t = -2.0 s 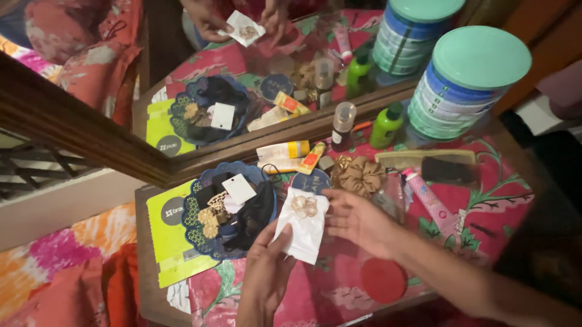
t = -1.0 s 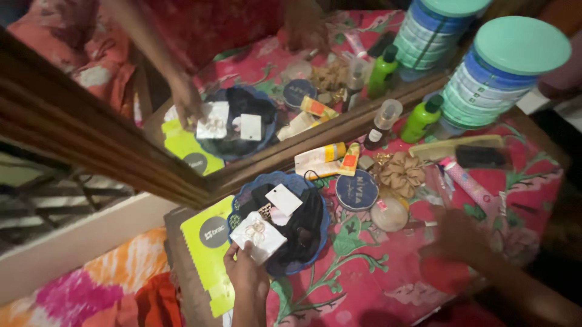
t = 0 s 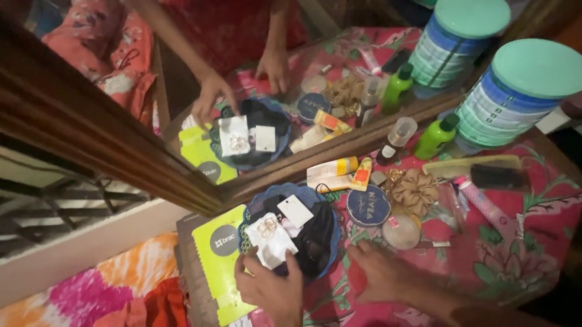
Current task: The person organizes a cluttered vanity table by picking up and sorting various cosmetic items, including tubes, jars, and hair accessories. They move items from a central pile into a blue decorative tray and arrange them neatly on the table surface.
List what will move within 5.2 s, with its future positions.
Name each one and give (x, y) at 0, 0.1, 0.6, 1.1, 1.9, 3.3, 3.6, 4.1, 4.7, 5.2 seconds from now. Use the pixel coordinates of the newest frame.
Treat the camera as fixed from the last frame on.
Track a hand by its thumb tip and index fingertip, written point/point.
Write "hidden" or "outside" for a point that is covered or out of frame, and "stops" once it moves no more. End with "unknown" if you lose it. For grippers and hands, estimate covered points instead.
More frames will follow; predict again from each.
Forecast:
red-lidded jar: (358, 275) (356, 271) (367, 271) (367, 271) (367, 271) (368, 255) (373, 256) (361, 188) (355, 176) (351, 170)
blue Nivea tin: (368, 205) (368, 205) (364, 206) (405, 213) (438, 198) (438, 198) (438, 198) (440, 202) (438, 218) (430, 229)
white tube with yellow cap: (332, 169) (332, 169) (332, 169) (332, 169) (332, 169) (390, 214) (394, 199) stops
orange and cream tube with black cap: (333, 183) (333, 183) (333, 183) (333, 183) (327, 184) hidden (433, 196) stops
left hand: (288, 253)/(251, 249) (294, 255)/(258, 250) (374, 300)/(338, 253) (373, 292)/(340, 239) (382, 291)/(348, 247) (382, 280)/(348, 234) (389, 281)/(351, 233) (370, 208)/(339, 174) (367, 197)/(338, 158) (363, 200)/(356, 159)
right hand: (356, 298)/(349, 249) (347, 286)/(348, 243) (353, 227)/(368, 185) (389, 238)/(411, 191) (340, 217)/(316, 184) (397, 223)/(388, 206) (359, 225)/(347, 201) (425, 255)/(416, 229) (423, 257)/(426, 207) (425, 265)/(422, 205)

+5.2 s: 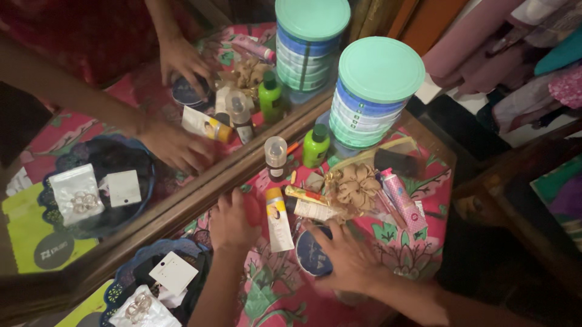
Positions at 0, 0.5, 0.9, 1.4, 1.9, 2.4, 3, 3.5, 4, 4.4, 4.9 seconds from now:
red-lidded jar: (231, 203) (221, 199) (234, 215) (236, 208) (223, 237) stops
blue Nivea tin: (316, 252) (271, 227) (238, 203) (242, 210) (242, 210) (242, 210) (242, 210) (242, 210) (242, 210) (242, 210) hidden
beige round jar with pink sticker: (354, 286) (354, 286) (354, 286) (354, 286) (343, 274) (336, 252) (252, 220) (225, 216) (221, 238) stops
yellow-lidded jar: (346, 273) (346, 273) (346, 273) (346, 273) (346, 273) (346, 273) (346, 273) (346, 273) (345, 266) (333, 269) (239, 227)
left hand: (256, 227)/(238, 185) (245, 215)/(203, 178) (251, 235)/(226, 190) (252, 226)/(221, 180) (249, 256)/(186, 230) (227, 305)/(162, 292) (226, 309)/(170, 293) (222, 317)/(169, 299) (230, 307)/(185, 282) (239, 302)/(194, 281) (240, 320)/(194, 302)
right hand: (321, 286)/(308, 222) (274, 263)/(274, 195) (253, 231)/(242, 184) (346, 259)/(345, 224) (350, 303)/(336, 251) (336, 280)/(335, 233) (250, 240)/(266, 188) (230, 235)/(231, 178) (338, 290)/(350, 247) (325, 284)/(338, 242) (240, 235)/(244, 193)

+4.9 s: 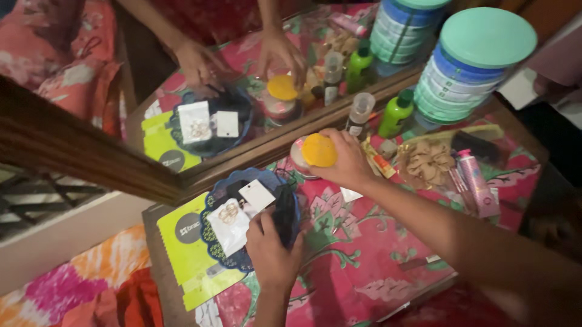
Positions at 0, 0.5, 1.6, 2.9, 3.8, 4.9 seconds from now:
yellow-lidded jar: (318, 151) (303, 150) stops
white tube with yellow cap: (351, 192) (351, 192) (351, 192) (355, 211) (341, 227) (372, 235)
orange and cream tube with black cap: (375, 166) (375, 166) (375, 166) (396, 196) (404, 215) (404, 215)
spray bottle with clear cap: (358, 115) (358, 115) (358, 115) (358, 115) (334, 130) (333, 126)
left hand: (302, 234)/(270, 208) (296, 247)/(266, 223) (290, 267)/(257, 244) (349, 206)/(332, 181) (394, 228)/(384, 205) (371, 218)/(355, 193)
right hand: (313, 168)/(323, 133) (303, 167)/(305, 135) (308, 183)/(327, 132) (360, 212)/(350, 189) (324, 150)/(330, 136) (379, 117)/(403, 101)

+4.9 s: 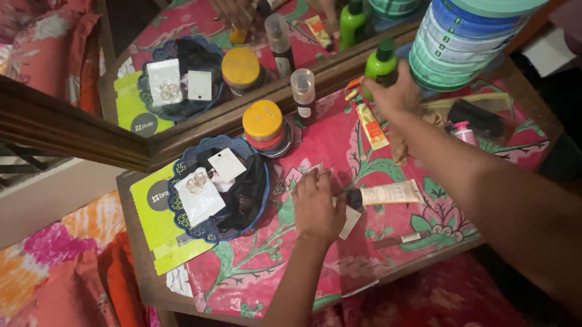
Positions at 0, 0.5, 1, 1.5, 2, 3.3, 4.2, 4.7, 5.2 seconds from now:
white tube with yellow cap: (341, 216) (340, 215) (341, 213) (341, 216) (322, 205) (310, 147) stops
orange and cream tube with black cap: (385, 193) (385, 193) (385, 193) (385, 193) (385, 193) (385, 193) (373, 197) (305, 170) (298, 169)
small yellow and red tube: (372, 126) (372, 126) (372, 126) (372, 126) (372, 126) (365, 124) (352, 126) stops
pink tube: (465, 134) (465, 134) (465, 134) (462, 142) (460, 148) (338, 132) stops
green bottle: (380, 69) (330, 97) (323, 90) (318, 93) stops
left hand: (342, 197)/(327, 170) (334, 189)/(320, 169) (334, 186)/(321, 167) (335, 188)/(319, 165) (329, 195)/(294, 198) (318, 171)/(305, 163) (319, 180)/(308, 165) (305, 202)/(292, 197) (306, 192)/(288, 187)
right hand: (363, 83)/(393, 64) (321, 117)/(340, 97) (316, 115)/(334, 93) (405, 150)/(436, 116) (448, 170)/(466, 159) (367, 134)/(379, 115) (382, 213)/(377, 189) (294, 179)/(315, 161) (297, 163)/(303, 155)

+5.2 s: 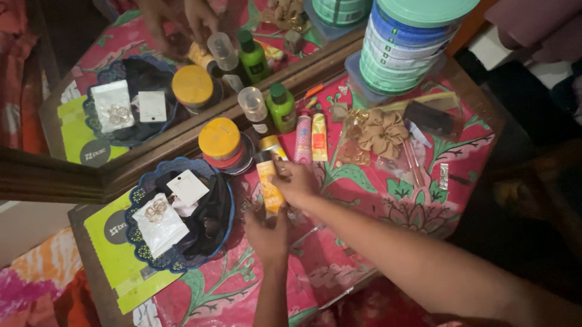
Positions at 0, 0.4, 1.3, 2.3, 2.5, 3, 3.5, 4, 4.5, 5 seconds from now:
orange and cream tube with black cap: (270, 183) (269, 185) (269, 199) stops
tan scrunchie: (382, 134) (382, 134) (355, 166) (203, 203) (200, 210) (201, 216) stops
gold hair clip: (352, 136) (352, 136) (352, 136) (352, 136) (349, 129) (318, 187) (249, 210) (246, 220) (208, 224) (191, 241)
clear plastic packet: (395, 167) hidden hidden (395, 150) (396, 154) (400, 165) (400, 157) (396, 150) (284, 184) (169, 219)
pink lip gloss tube: (413, 164) (413, 164) (413, 164) (413, 164) (413, 164) (413, 164) (411, 158) (391, 155) hidden hidden
left hand: (280, 207)/(261, 203) (286, 206)/(260, 204) (328, 155)/(343, 160) (222, 201)/(200, 188) (219, 205)/(195, 195) (293, 195)/(277, 178) (240, 198)/(244, 198) (225, 202)/(232, 210) (196, 212)/(182, 216) (170, 244)/(154, 237)
right hand: (268, 178)/(273, 169) (353, 179)/(358, 169) (368, 184)/(370, 155) (384, 147)/(393, 135) (356, 143)/(376, 125) (328, 188)/(333, 186) (398, 179)/(413, 153) (392, 176)/(403, 163) (312, 185)/(304, 191) (198, 217)/(211, 223)

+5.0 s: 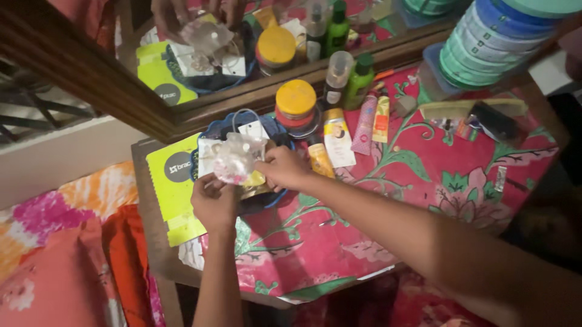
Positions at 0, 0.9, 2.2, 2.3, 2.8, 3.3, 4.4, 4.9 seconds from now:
gold hair clip: (244, 186) (258, 162) (254, 165) stops
clear plastic packet: (236, 158) (228, 174) (233, 178) (233, 178) (233, 178) (233, 178) (233, 178) hidden
brown lipstick with white label: hidden hidden (348, 168) (335, 167) (235, 148) (243, 149) (233, 151) (233, 151)
small silver sachet: (500, 179) (500, 179) (500, 179) (500, 179) (500, 179) hidden (481, 175) (445, 169)
left hand: (227, 184)/(213, 175) (259, 175)/(244, 155) (328, 168)/(332, 166) (332, 169)/(335, 166) (240, 154)/(230, 156) (248, 161)/(235, 159) (211, 185)/(222, 198) (242, 168)/(235, 178)
right hand: (256, 166)/(264, 175) (278, 151)/(277, 141) (363, 184)/(349, 184) (350, 180)/(335, 181) (415, 171)/(413, 167) (463, 175)/(498, 168) (483, 186)/(491, 182) (444, 186)/(454, 174)

